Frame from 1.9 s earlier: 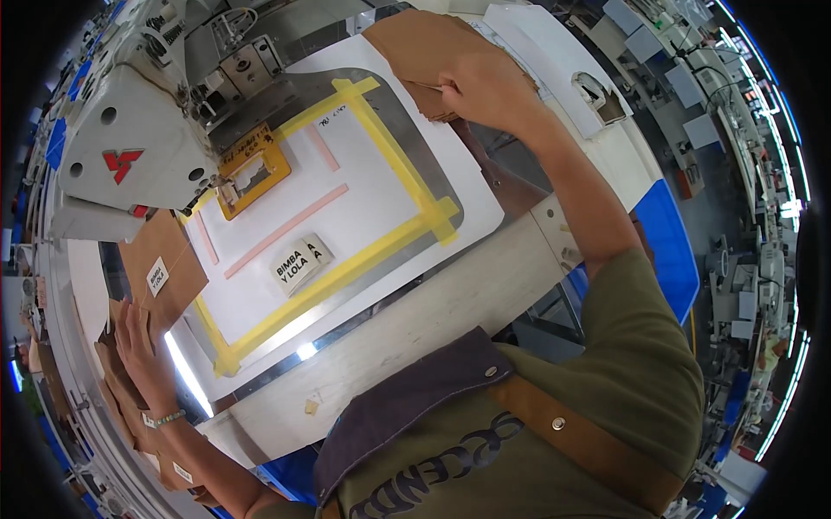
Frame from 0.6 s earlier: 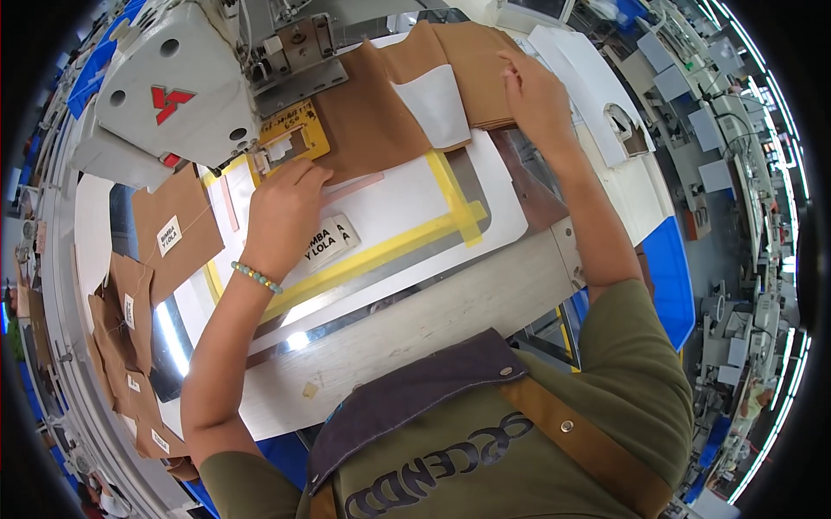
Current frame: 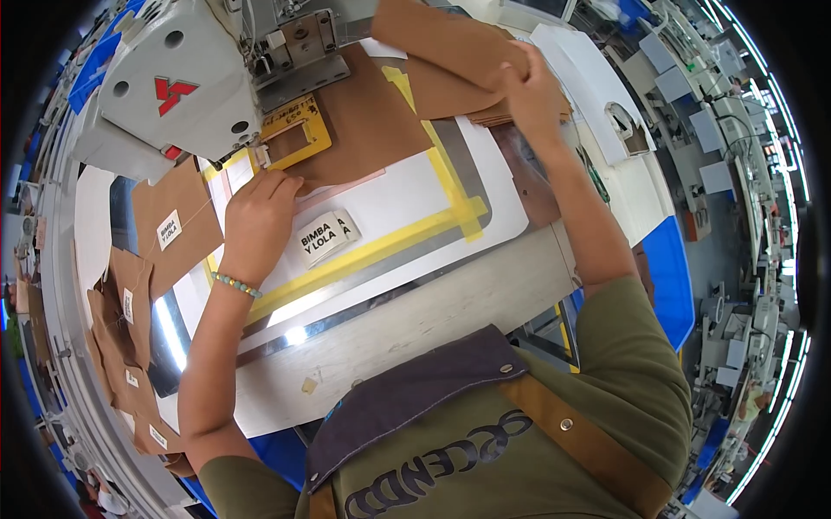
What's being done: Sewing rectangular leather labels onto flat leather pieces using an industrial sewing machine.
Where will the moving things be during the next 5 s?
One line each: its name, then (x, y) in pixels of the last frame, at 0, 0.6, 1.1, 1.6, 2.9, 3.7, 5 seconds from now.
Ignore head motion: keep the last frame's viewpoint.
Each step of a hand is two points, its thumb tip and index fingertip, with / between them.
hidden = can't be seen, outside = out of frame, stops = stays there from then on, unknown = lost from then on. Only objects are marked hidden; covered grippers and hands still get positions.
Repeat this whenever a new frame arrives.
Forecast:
brown leather piece: (348, 123) (313, 152) (298, 157) (295, 157) (298, 157) (295, 158) (297, 163)
left hand: (286, 195)/(295, 183) (258, 226)/(263, 207) (269, 257)/(257, 212) (270, 259)/(258, 213) (264, 258)/(254, 211) stops
right hand: (504, 69)/(507, 46) (402, 208)/(384, 157) (392, 217)/(366, 163) (377, 231)/(347, 174) (386, 151)/(372, 146) (383, 165)/(367, 158) (392, 189)/(360, 153)

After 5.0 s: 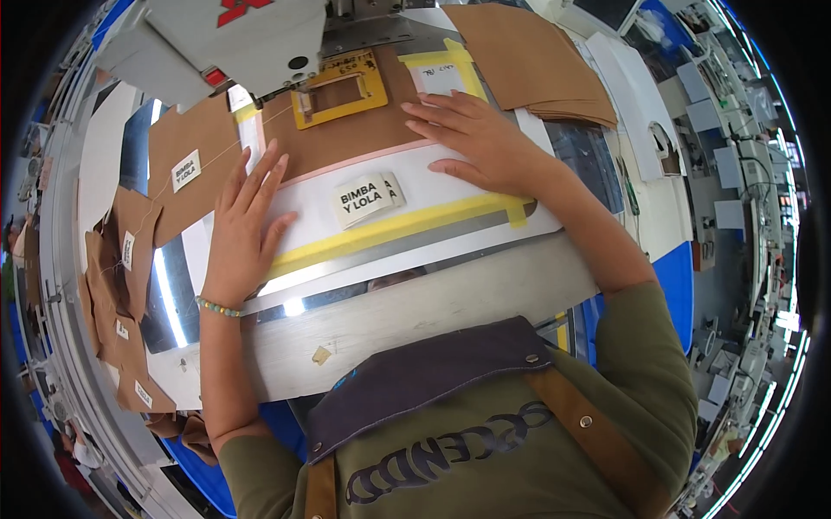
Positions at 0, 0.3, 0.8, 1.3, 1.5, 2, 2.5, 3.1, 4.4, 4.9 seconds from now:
white BIMBA Y LOLA label: (361, 197) (361, 197) (361, 197) (361, 197) (361, 197) (361, 197) (361, 197) (367, 196) (339, 100) (329, 103)
left hand: (288, 212)/(284, 160) (280, 214)/(282, 170) (283, 214)/(280, 165) (289, 216)/(283, 162) (290, 216)/(287, 168) (287, 214)/(284, 168) (290, 215)/(288, 168) (349, 228)/(337, 163) (328, 159)/(325, 115) (302, 158)/(294, 118)
right hand: (438, 161)/(411, 119) (434, 175)/(409, 126) (436, 180)/(406, 129) (436, 178)/(410, 136) (437, 179)/(411, 136) (437, 178)/(410, 134) (425, 182)/(398, 148) (384, 210)/(390, 180) (371, 127)/(360, 106) (348, 137)/(334, 117)

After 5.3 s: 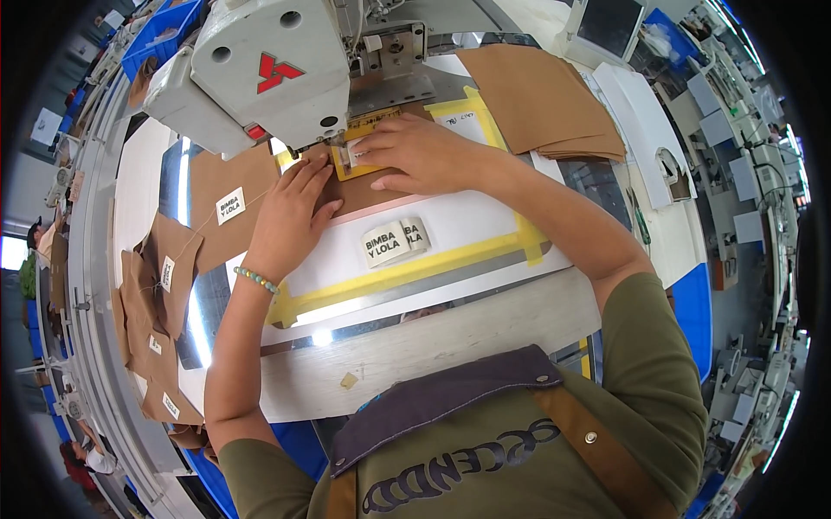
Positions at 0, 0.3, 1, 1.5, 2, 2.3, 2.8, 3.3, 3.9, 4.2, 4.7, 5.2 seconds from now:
brown leather piece: (365, 175) (365, 175) (365, 175) (374, 153) (351, 175) (352, 177) (351, 171) (346, 158) (348, 157) (376, 158) (231, 193) (234, 199)
brown leather piece: (534, 99) (534, 99) (534, 99) (534, 99) (534, 99) (534, 99) (534, 99) (534, 99) (534, 99) (543, 91) (525, 93) (410, 127)
white BIMBA Y LOLA label: (360, 152) (359, 151) (360, 133) (358, 134) (331, 156) (333, 157) (331, 151) (325, 147) (325, 147) (325, 147) (228, 200) (229, 203)
left hand: (332, 203)/(327, 167) (332, 202)/(324, 167) (328, 196)/(319, 161) (338, 192)/(333, 155) (333, 192)/(337, 165) (334, 192)/(338, 166) (328, 183)/(335, 158) (302, 183)/(292, 151) (284, 191)/(287, 177) (307, 192)/(315, 181) (196, 251)/(202, 237) (273, 236)/(284, 201)
right hand: (377, 187)/(361, 163) (376, 184)/(360, 160) (396, 156)/(386, 132) (451, 99)/(443, 89) (439, 109)/(436, 100) (441, 108)/(437, 99) (440, 111)/(438, 103) (435, 118)/(432, 108) (489, 125)/(478, 102) (537, 135)/(528, 113) (488, 132)/(480, 126) (359, 201)/(352, 198)

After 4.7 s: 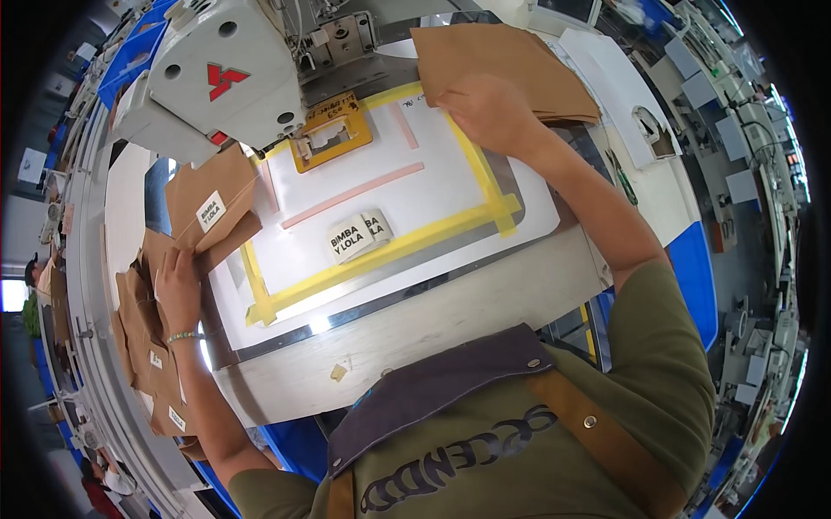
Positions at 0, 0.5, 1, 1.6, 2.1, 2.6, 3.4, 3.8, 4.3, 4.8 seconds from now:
brown leather piece: (487, 67) (372, 116) (352, 141) (337, 154) stops
white BIMBA Y LOLA label: (347, 239) (347, 239) (347, 239) (347, 239) (347, 239) (347, 239) (347, 239) (341, 237) (328, 142) (329, 141)
left hand: (184, 264)/(189, 249) (251, 238)/(257, 203) (308, 233)/(305, 191) (294, 243)/(282, 204) (293, 242)/(278, 196) (301, 250)/(296, 208) (336, 269)/(318, 211) (343, 261)/(324, 216) (322, 200)/(312, 159) (331, 196)/(325, 158)
right hand: (451, 109)/(443, 104) (330, 193)/(323, 192) (427, 179)/(410, 141) (430, 194)/(411, 145) (431, 197)/(408, 149) (433, 201)/(412, 159) (404, 228)/(386, 200) (366, 249)/(363, 228) (345, 152)/(343, 137) (364, 163)/(357, 148)

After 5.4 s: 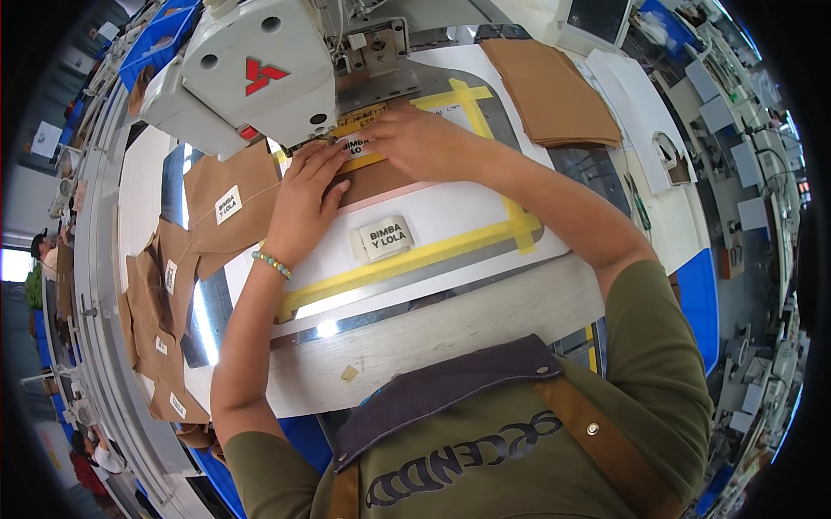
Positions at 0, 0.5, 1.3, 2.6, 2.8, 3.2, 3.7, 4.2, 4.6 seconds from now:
brown leather piece: (365, 167) (365, 167) (365, 167) (365, 167) (365, 167) (372, 140) (344, 168) stops
white BIMBA Y LOLA label: (357, 145) (357, 144) (352, 148) (351, 132) (351, 129) (353, 129) (328, 151) stops
left hand: (340, 184)/(345, 154) (333, 184)/(337, 161) (322, 187)/(319, 160) (307, 190)/(302, 163) (315, 189)/(312, 160) (326, 185)/(323, 152) (329, 187)/(328, 160) stops
right hand: (385, 157)/(369, 146) (404, 150)/(382, 144) (379, 156)/(351, 157) (373, 148)/(350, 140) (378, 148)/(356, 136) (450, 91)/(436, 77) (450, 93)/(440, 83) (449, 97)/(438, 88) (448, 98)/(438, 90)

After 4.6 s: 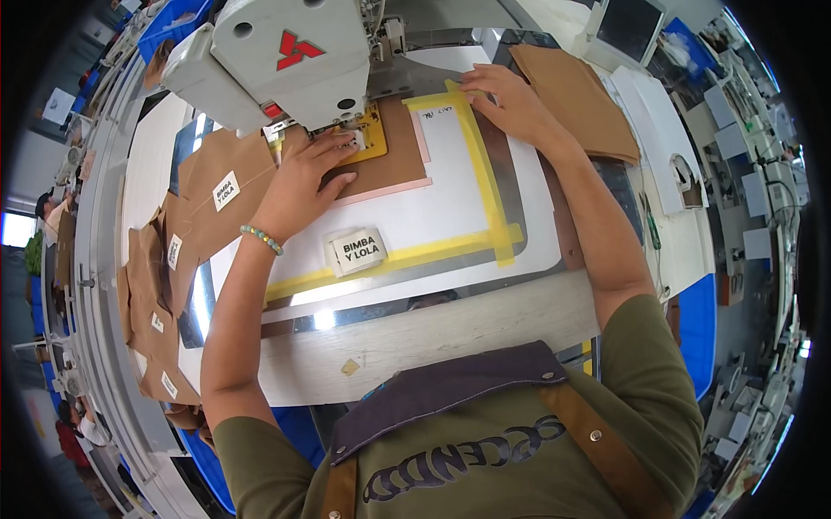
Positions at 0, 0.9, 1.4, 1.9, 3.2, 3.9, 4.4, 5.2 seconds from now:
brown leather piece: (361, 157) (358, 145) (391, 152) (340, 158) (241, 181) stops
brown leather piece: (578, 100) (578, 100) (578, 100) (580, 104) (435, 123) (378, 151) (389, 155) (383, 150)
white BIMBA Y LOLA label: (345, 140) (335, 132) (335, 132) (326, 156) (240, 183) stops
left hand: (345, 176)/(351, 148) (292, 185)/(288, 150) (322, 187)/(321, 154) (280, 179)/(274, 178) (343, 210)/(361, 173) (329, 227)/(330, 183) (324, 227)/(321, 184) (329, 235)/(329, 196)
right hand: (474, 99)/(464, 90) (579, 70)/(576, 45) (566, 144)/(566, 130) (568, 147)/(568, 138) (381, 191)/(373, 188) (466, 213)/(447, 162) (478, 199)/(464, 147) unknown

